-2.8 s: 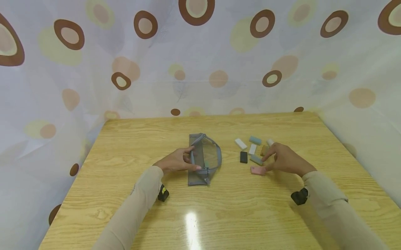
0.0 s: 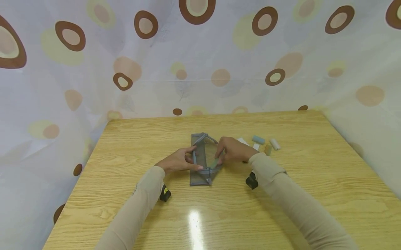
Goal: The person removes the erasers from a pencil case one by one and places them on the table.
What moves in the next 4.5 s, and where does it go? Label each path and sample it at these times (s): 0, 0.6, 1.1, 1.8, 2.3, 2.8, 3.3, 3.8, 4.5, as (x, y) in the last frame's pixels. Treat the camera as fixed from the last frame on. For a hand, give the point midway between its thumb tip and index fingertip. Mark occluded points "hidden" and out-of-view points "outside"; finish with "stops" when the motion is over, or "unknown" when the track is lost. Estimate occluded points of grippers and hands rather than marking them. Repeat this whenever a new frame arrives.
green and orange eraser: (214, 164) (225, 156) (236, 160) (243, 168) stops
right hand: (221, 160) (232, 152) (243, 157) (249, 165) (251, 166) (250, 165) (250, 164) (251, 164) (248, 152)

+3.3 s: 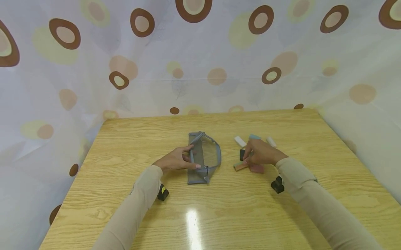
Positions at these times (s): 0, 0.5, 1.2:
right hand: (247, 162) (248, 162) (245, 150)

